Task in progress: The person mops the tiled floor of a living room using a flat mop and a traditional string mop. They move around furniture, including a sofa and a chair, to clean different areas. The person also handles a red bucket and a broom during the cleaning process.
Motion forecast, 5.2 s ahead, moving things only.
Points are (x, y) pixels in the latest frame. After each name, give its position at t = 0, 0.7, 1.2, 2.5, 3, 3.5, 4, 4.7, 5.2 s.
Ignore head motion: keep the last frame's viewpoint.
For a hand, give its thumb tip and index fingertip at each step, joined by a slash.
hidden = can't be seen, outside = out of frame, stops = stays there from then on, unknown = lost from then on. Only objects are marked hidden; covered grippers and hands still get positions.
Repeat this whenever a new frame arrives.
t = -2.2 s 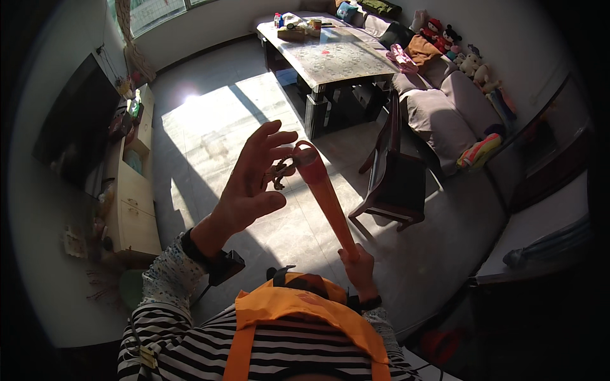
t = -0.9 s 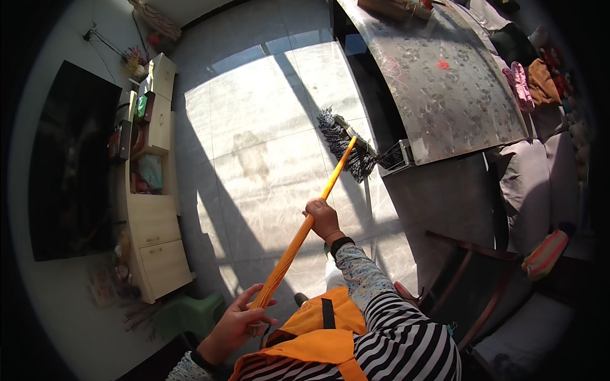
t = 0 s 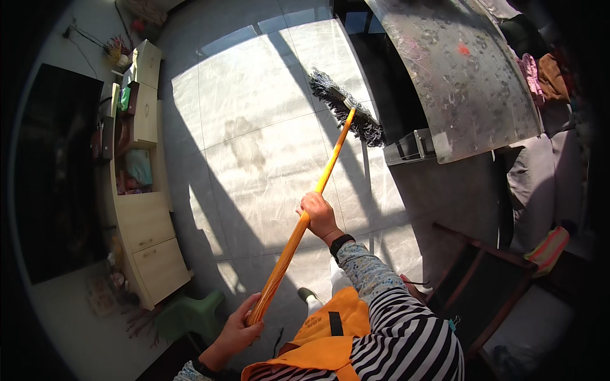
string mop with orange handle: (322, 184) (325, 138) (324, 159) (305, 150) (259, 341) outside (185, 374) (189, 323) outside
left hand: (262, 325)/(258, 297) (284, 275)/(276, 247) (283, 296)/(274, 269) (271, 301)/(260, 282) outside unknown
right hand: (299, 211)/(304, 207) (307, 164)/(311, 161) (305, 183)/(310, 180) (290, 180)/(293, 171) (251, 340)/(255, 337) outside (202, 337)/(200, 336) (203, 297)/(197, 291) (254, 374)/(248, 372)

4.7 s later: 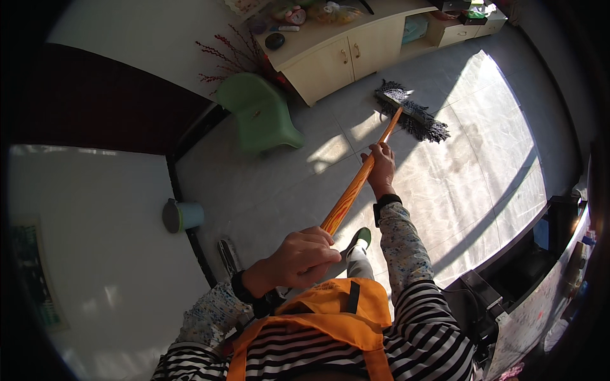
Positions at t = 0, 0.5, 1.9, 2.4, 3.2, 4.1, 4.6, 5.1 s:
string mop with orange handle: (368, 165) (228, 252) (161, 170) (159, 161) (169, 150) (117, 221) (127, 171) (164, 166)
small green plastic chair: (259, 114) (259, 114) (254, 115) (262, 129) (362, 116) (361, 108) stops
left hand: (329, 259)/(338, 258) (166, 315)/(170, 312) (103, 199)/(104, 201) (112, 182)/(112, 184) (114, 165)/(115, 166) unknown
right hand: (363, 155)/(371, 147) (254, 238)/(254, 231) (254, 92)/(254, 77) (265, 109)/(264, 100) (368, 71)/(366, 65) (160, 229)/(155, 225) (167, 161)/(166, 156) (203, 162)/(201, 156)

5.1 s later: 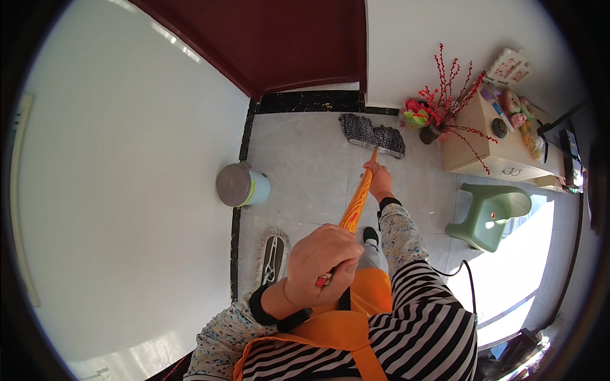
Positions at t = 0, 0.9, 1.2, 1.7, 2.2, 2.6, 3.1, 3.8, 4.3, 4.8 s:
string mop with orange handle: (367, 180) (323, 316) (330, 321) (411, 295) (421, 238) (381, 299) (317, 268) (317, 137) (247, 90) (207, 116)
left hand: (350, 259)/(357, 254) (313, 288)/(322, 286) (253, 271)/(298, 269) unknown
right hand: (362, 175)/(365, 168) (328, 314)/(335, 309) (333, 305)/(339, 302) (398, 235)/(405, 234) (401, 211)/(408, 208) (358, 278)/(364, 277) (320, 277)/(326, 277) (341, 155)/(347, 158) (267, 117)/(272, 115) (225, 136)/(228, 132)

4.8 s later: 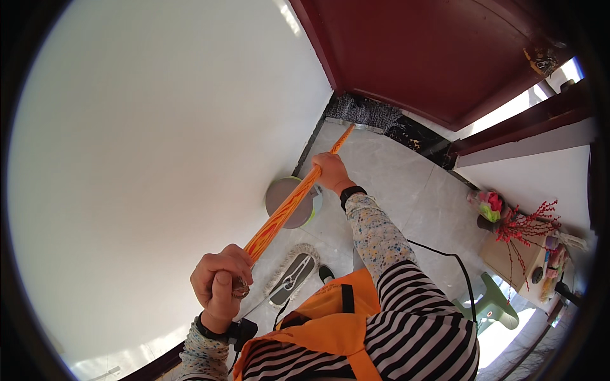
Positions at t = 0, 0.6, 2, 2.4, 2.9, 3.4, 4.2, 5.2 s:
string mop with orange handle: (315, 174) (292, 303) (393, 280) (390, 280) (402, 276) (373, 281) (241, 319) (246, 286)
left hand: (224, 280)/(240, 275) (199, 371)/(209, 362) (53, 190)/(36, 180) (54, 190)/(38, 178) (52, 188)/(38, 177) (177, 329)/(152, 262) (213, 364)/(210, 364) (223, 356)/(226, 357)
right hand: (311, 170)/(317, 168) (311, 265)/(314, 262) (369, 281)/(374, 281) (367, 279)/(371, 281) (374, 276)/(376, 278) (348, 283)/(354, 284) (263, 292)/(266, 290) (237, 280)/(239, 278)

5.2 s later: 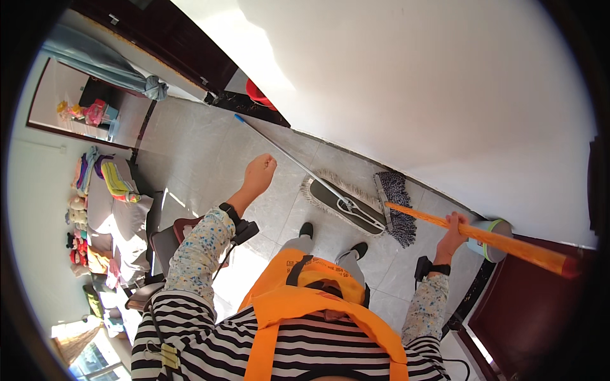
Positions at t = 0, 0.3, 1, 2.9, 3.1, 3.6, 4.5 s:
string mop with orange handle: (443, 223) (435, 233) (431, 223) (320, 138) (313, 142) (262, 138) (240, 139)
flat dust mop with silver handle: (322, 182) (322, 182) (334, 203) (196, 31) (211, 16) (261, 10) (279, 39)
left hand: (276, 165)/(273, 169) (287, 198)/(287, 196) (308, 166)/(309, 170) outside outside outside (244, 11)/(248, 14)
right hand: (453, 215)/(454, 216) (467, 240)/(465, 242) (500, 217)/(496, 226) (326, 107)/(336, 115) (320, 110)/(331, 119) (263, 130)/(270, 143) (245, 130)/(249, 139)

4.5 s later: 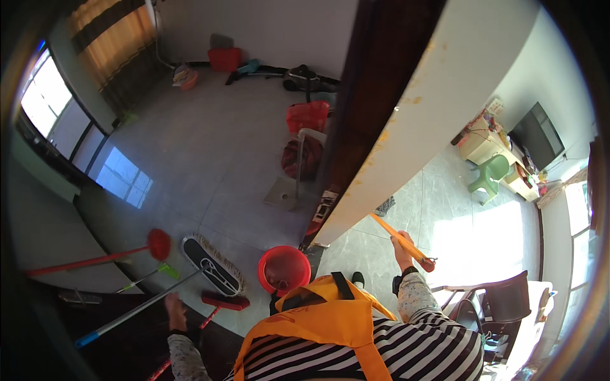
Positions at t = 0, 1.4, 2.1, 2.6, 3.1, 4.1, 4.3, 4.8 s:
string mop with orange handle: (398, 239) (455, 182) (412, 162) (416, 236) (449, 255) (440, 155) (442, 163) (439, 222)
left hand: (172, 296)/(173, 294) (495, 232)/(495, 223) (434, 176)/(438, 173) (460, 241)/(461, 236) (523, 231)/(520, 219) (460, 160)/(463, 159) (466, 165)/(468, 164) (486, 173)/(486, 169)
right hand: (390, 237)/(395, 232) (415, 182)/(422, 182) (390, 169)/(393, 166) (378, 244)/(382, 242) (393, 264)/(396, 259) (418, 160)/(422, 158) (418, 170)/(421, 168) (398, 227)/(401, 228)

